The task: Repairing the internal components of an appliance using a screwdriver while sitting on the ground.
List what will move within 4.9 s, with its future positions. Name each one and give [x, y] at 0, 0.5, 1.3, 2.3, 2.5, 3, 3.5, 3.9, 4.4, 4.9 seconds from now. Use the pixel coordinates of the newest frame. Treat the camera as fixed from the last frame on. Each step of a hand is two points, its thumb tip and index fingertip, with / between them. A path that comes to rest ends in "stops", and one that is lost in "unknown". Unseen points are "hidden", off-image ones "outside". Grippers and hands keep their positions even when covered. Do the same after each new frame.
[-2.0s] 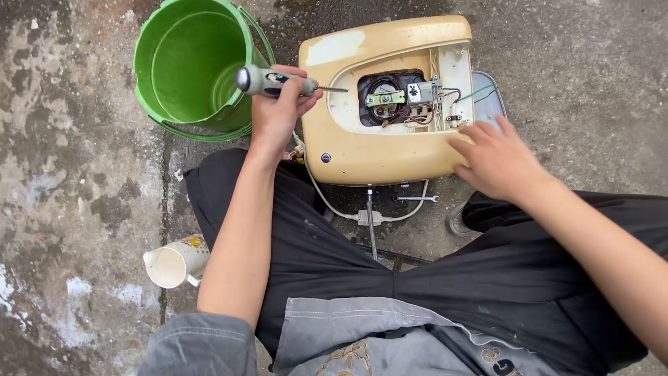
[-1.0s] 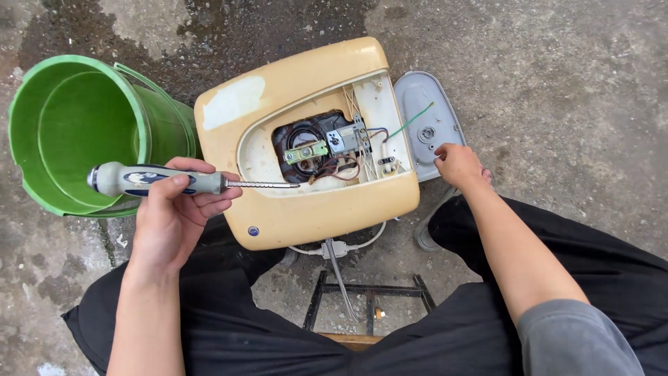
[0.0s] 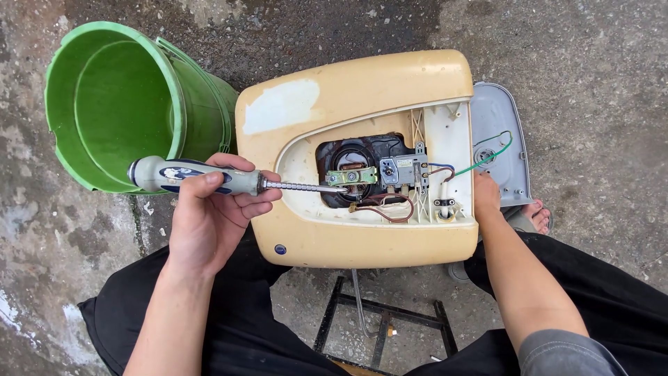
gray and blue screwdriver: [228, 181] [229, 183] [236, 173] [247, 171] [249, 170] [243, 169] [234, 173] [237, 168] stops
left hand: [215, 175]/[247, 169] [221, 180]/[250, 172] [227, 170]/[258, 160] [234, 168]/[266, 158] [237, 168]/[268, 158] [233, 163]/[263, 155] [222, 168]/[256, 159] [225, 163]/[257, 156] stops
right hand: [472, 183]/[471, 180] [451, 197]/[453, 204] [476, 201]/[499, 194] [491, 196]/[489, 194] [490, 202]/[484, 200] [473, 204]/[471, 206] [482, 193]/[479, 190] [468, 182]/[472, 192] [460, 194]/[460, 201] [499, 170]/[503, 165]

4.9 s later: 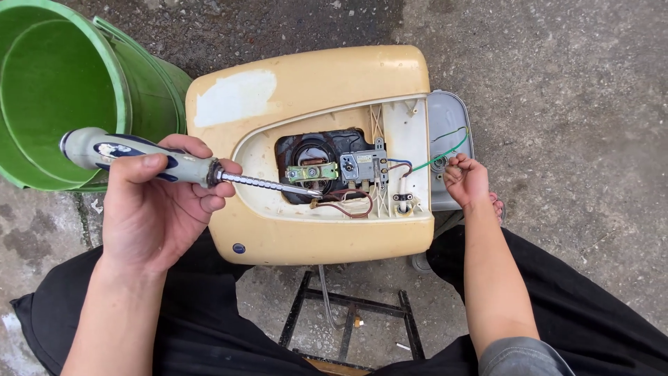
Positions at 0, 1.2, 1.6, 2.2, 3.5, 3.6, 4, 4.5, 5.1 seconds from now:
gray and blue screwdriver: [179, 167] [125, 176] [51, 190] [38, 188] [108, 180] [98, 181] [65, 190] [103, 184] [176, 140]
green and yellow wire: [451, 150] [489, 120] [435, 163] [449, 115] [461, 142] [458, 139] [444, 132] [394, 156] [329, 131]
left hand: [165, 160]/[205, 155] [111, 169]/[150, 162] [32, 184]/[76, 173] [16, 182]/[64, 170] [98, 174]/[135, 163] [87, 176]/[123, 166] [43, 185]/[93, 172] [92, 177]/[129, 176] [200, 150]/[194, 169]
right hand: [458, 166]/[462, 160] [555, 45]/[544, 58] [536, 82]/[536, 143] [461, 60]/[458, 79] [461, 137]/[438, 143] [467, 104]/[441, 117] [452, 19]/[433, 32] [316, 190]/[326, 186] [328, 149]/[323, 121]

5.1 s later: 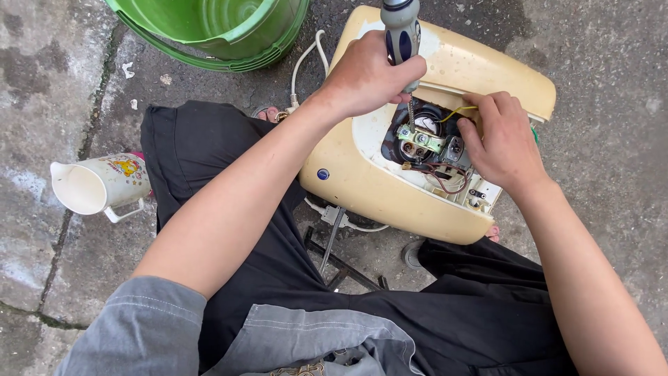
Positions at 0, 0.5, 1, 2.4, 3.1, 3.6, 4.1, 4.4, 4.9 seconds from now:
gray and blue screwdriver: [403, 50] [423, 67] [430, 90] [451, 116] [455, 130] [460, 125] [441, 128] [439, 132] [453, 148]
green and yellow wire: [464, 109] [450, 111] [451, 105] [493, 186] stops
left hand: [415, 69]/[397, 81] [430, 91]/[402, 91] [425, 115]/[410, 109] [444, 136]/[432, 121] [428, 141]/[434, 127] [444, 139]/[441, 125] [420, 144]/[426, 129] [431, 157]/[428, 134] [424, 116]/[434, 129]
right hand: [463, 123]/[467, 99] [453, 120]/[454, 96] [458, 114]/[449, 102] [471, 124]/[480, 108] [466, 121]/[505, 144] [440, 126]/[486, 144] [463, 141]/[481, 126] [503, 135]/[465, 129] [477, 178]/[500, 159]

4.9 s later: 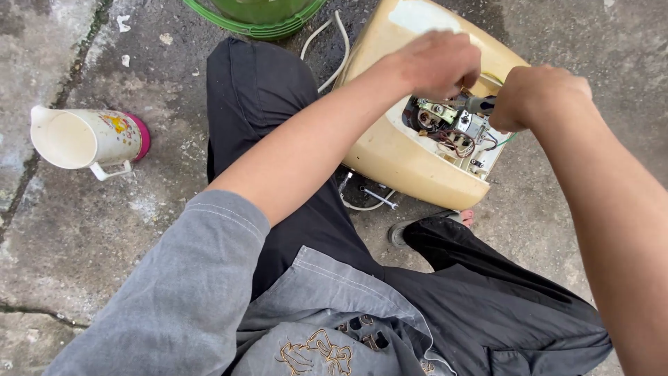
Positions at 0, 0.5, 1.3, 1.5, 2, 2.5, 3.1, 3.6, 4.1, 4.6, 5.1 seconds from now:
gray and blue screwdriver: [480, 106] [479, 102] [478, 95] [470, 94] [456, 80] [463, 88] [476, 86] [463, 93] [485, 77] [468, 77] [460, 80]
left hand: [457, 77]/[463, 91] [430, 52]/[451, 60] [470, 121]/[467, 106] [462, 114]/[461, 103] [450, 99]/[458, 81] [453, 105]/[440, 89] [461, 99]/[449, 97] [458, 109]/[466, 98] [467, 107]/[468, 92] [454, 99]/[453, 92] [457, 104]/[441, 91]
right hand: [502, 129]/[517, 117] [505, 81]/[500, 96] [472, 115]/[508, 119] [467, 108]/[505, 115] [480, 94]/[481, 89] [490, 90]/[493, 94] [469, 92]/[516, 83] [496, 90]/[477, 73] [455, 77]/[496, 104] [463, 85]/[493, 90] [487, 89]/[466, 89]

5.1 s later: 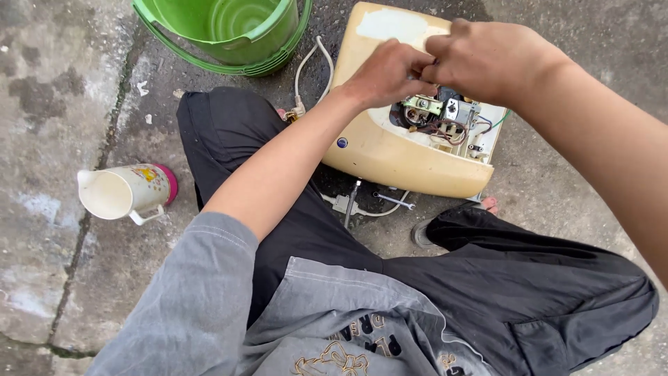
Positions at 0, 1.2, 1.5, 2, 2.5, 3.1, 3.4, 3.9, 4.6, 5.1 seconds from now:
gray and blue screwdriver: [430, 71] [438, 70] [444, 63] [453, 51] [440, 74] [436, 74] [428, 74] [434, 69] [437, 62] [430, 68]
green and yellow wire: [502, 118] [502, 118] [502, 118] [502, 118] [502, 118] [502, 118] [502, 118] [502, 118] [498, 118] [497, 75]
left hand: [434, 93]/[415, 84] [438, 87]/[426, 80] [440, 88]/[440, 80] [433, 88]/[428, 79] [434, 93]/[428, 87] [444, 93]/[437, 76] [433, 87]/[422, 79] [435, 88]/[418, 79] [439, 82]/[415, 78] [436, 84]/[424, 73]
right hand: [456, 73]/[438, 77] [438, 82]/[437, 56] [439, 66]/[470, 68] [420, 70]/[465, 80] [450, 86]/[472, 76] [440, 69]/[478, 80] [467, 69]/[448, 72] [463, 78]/[433, 66] [465, 67]/[467, 68] [436, 75]/[436, 82]

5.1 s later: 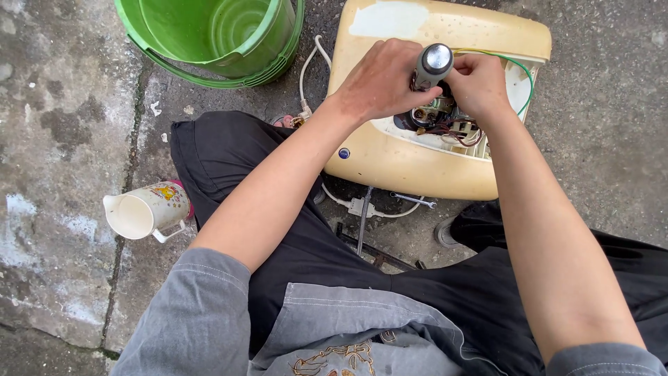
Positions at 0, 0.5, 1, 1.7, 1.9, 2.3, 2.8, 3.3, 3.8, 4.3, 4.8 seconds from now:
gray and blue screwdriver: [429, 71] [435, 56] [426, 56] [419, 57] [416, 55] [415, 54] [405, 53] stops
green and yellow wire: [516, 63] [515, 69] [507, 66] [516, 80] [456, 53] [512, 77] [417, 66] [419, 65] [412, 58] [415, 66] [422, 74]
left hand: [438, 88]/[423, 78] [451, 72]/[408, 73] [446, 72]/[407, 74] [446, 71]/[415, 73] [445, 72]/[410, 71] [441, 70]/[405, 73] [441, 69]/[407, 72] [440, 68]/[402, 69] [440, 66]/[411, 66] [439, 66]/[411, 69] [439, 66]/[400, 72]
right hand: [443, 71]/[444, 79] [442, 87]/[436, 84] [437, 83]/[430, 83] [432, 65]/[442, 45] [443, 59]/[450, 43] [433, 63]/[433, 70] [419, 54]/[419, 64] [417, 52]/[418, 63] [416, 60]/[416, 71] [428, 60]/[427, 75] [428, 56]/[426, 66]

